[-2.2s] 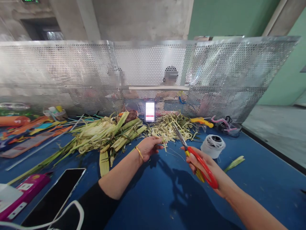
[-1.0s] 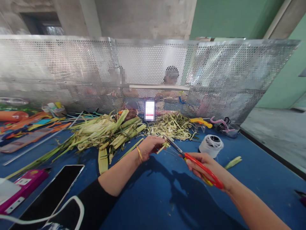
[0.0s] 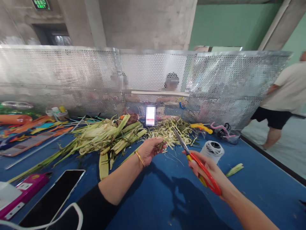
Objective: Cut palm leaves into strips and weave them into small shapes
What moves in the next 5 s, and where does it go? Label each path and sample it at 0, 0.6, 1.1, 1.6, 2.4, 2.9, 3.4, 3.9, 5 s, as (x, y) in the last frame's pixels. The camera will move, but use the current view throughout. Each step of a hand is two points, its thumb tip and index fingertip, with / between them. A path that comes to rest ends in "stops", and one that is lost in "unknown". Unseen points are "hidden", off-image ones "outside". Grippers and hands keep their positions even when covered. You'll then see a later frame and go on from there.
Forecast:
red and yellow scissors: (196, 162) (191, 170) (190, 170) (191, 169) (182, 181) (191, 188) stops
small woven leaf shape: (161, 146) (159, 142) (162, 145) (161, 144) (163, 147) (186, 162) (185, 163) (188, 161) (184, 161)
left hand: (164, 140)/(164, 140) (158, 136)/(158, 135) (162, 138)/(162, 137) (161, 138)/(161, 138) (166, 141)/(163, 137) (190, 163)/(181, 159) (193, 168)/(186, 170) (190, 163)/(185, 168) (184, 153)/(186, 169)
right hand: (187, 161)/(182, 154) (182, 171)/(180, 158) (183, 168)/(180, 157) (182, 168)/(180, 159) (183, 178)/(182, 177) (187, 159)/(185, 157) (185, 161)/(187, 165) (193, 154)/(186, 155) (188, 161)/(185, 157)

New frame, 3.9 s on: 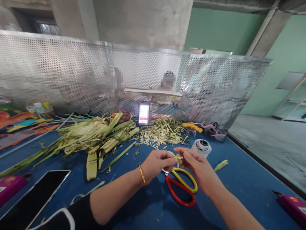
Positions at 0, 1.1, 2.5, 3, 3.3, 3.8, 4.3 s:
small woven leaf shape: (177, 158) (173, 159) (175, 165) (171, 159) (170, 155) (170, 157) hidden
left hand: (179, 161)/(175, 165) (174, 151)/(175, 167) (183, 166)/(177, 167) (176, 156)/(169, 159) (175, 155)/(172, 157) (174, 151)/(172, 157) (154, 140)/(153, 141)
right hand: (182, 152)/(176, 153) (177, 159)/(175, 155) (175, 160)/(176, 161) (179, 153)/(178, 158) (170, 163)/(172, 171) (170, 163)/(175, 175) (177, 160)/(170, 160)

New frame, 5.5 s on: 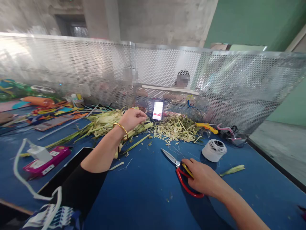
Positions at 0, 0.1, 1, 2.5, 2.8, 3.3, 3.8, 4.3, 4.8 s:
red and yellow scissors: (183, 172) (183, 172) (189, 160) (188, 165) stops
long narrow palm leaf: (137, 143) (137, 143) (169, 161) (169, 163) (173, 160) (175, 162) (181, 166) (176, 179) (184, 194)
left hand: (147, 120)/(147, 119) (143, 130)/(143, 130) (166, 159)/(164, 160) (182, 177)/(175, 167) (179, 171)/(173, 167) (172, 167)/(181, 168) (177, 168)/(172, 169) (179, 163)/(178, 166) (175, 164)/(168, 161)
right hand: (194, 178)/(182, 164) (194, 178)/(182, 164) (176, 167)/(176, 173) (168, 170)/(171, 174) (173, 165)/(176, 171) (175, 168)/(179, 173) (178, 166)/(175, 160) (181, 158)/(183, 161) (168, 169)/(179, 171)

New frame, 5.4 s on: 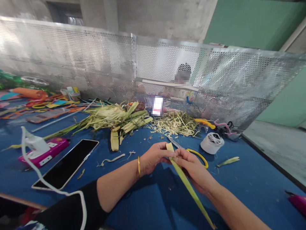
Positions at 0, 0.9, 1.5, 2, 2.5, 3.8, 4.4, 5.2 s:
long narrow palm leaf: (188, 183) (180, 176) (171, 183) (169, 183) (175, 184) (170, 189) (168, 185) (168, 180)
left hand: (178, 156)/(173, 153) (173, 149)/(170, 149) (177, 155)/(170, 152) (179, 156)/(171, 153) (177, 153)/(171, 153) (174, 154)/(174, 159) (177, 152)/(175, 158) (178, 151)/(175, 156)

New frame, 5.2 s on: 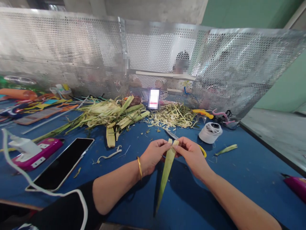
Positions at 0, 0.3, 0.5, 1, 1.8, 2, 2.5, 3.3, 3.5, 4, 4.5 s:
long narrow palm leaf: (166, 172) (164, 169) (166, 165) (165, 164) (169, 155) (169, 154) (165, 155) (166, 147) (174, 152) (163, 144) (162, 144)
left hand: (175, 144)/(172, 149) (172, 142)/(170, 148) (175, 143)/(172, 148) (174, 141)/(169, 146) (173, 142)/(171, 148) (173, 142)/(171, 148) (169, 141)/(168, 146) (170, 139)/(165, 144) (175, 143)/(171, 150) (165, 134)/(164, 141) (160, 135)/(158, 138)
right hand: (172, 144)/(176, 148) (169, 146)/(172, 149) (169, 145)/(174, 149) (169, 146)/(172, 150) (170, 147)/(174, 150) (169, 148)/(172, 150) (167, 151)/(171, 153) (177, 146)/(180, 148) (168, 150)/(173, 153) (169, 150)/(172, 159) (177, 146)/(179, 154)

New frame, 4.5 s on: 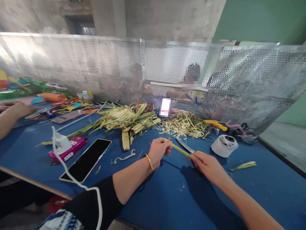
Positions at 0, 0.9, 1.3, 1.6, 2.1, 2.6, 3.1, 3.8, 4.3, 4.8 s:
long narrow palm leaf: (181, 150) (176, 154) (177, 153) (177, 153) (177, 153) (184, 156) stops
wide pale green leaf: hidden (154, 121) (154, 121) (154, 121) (154, 121) (173, 131) (182, 143) (182, 142) (183, 141) (181, 144)
left hand: (173, 142)/(171, 145) (147, 118)/(146, 114) (143, 119)/(144, 118) (143, 124)/(142, 125) (146, 125)/(144, 127) (158, 125)/(160, 125) (171, 131)/(176, 130) (185, 149)/(187, 146) (182, 150)/(187, 146) (179, 150)/(183, 143)
right hand: (190, 155)/(191, 164) (188, 161)/(184, 163) (187, 162)/(183, 164) (187, 163)/(183, 164) (187, 163)/(183, 165) (188, 157)/(186, 157) (190, 152)/(187, 153) (189, 149)/(188, 155) (191, 148)/(189, 153) (185, 154)/(185, 154)

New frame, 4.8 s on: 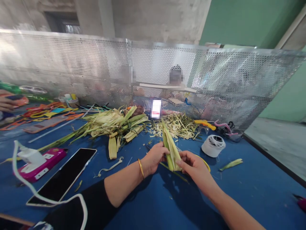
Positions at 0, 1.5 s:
left hand: (170, 155)/(174, 148) (176, 146)/(177, 143)

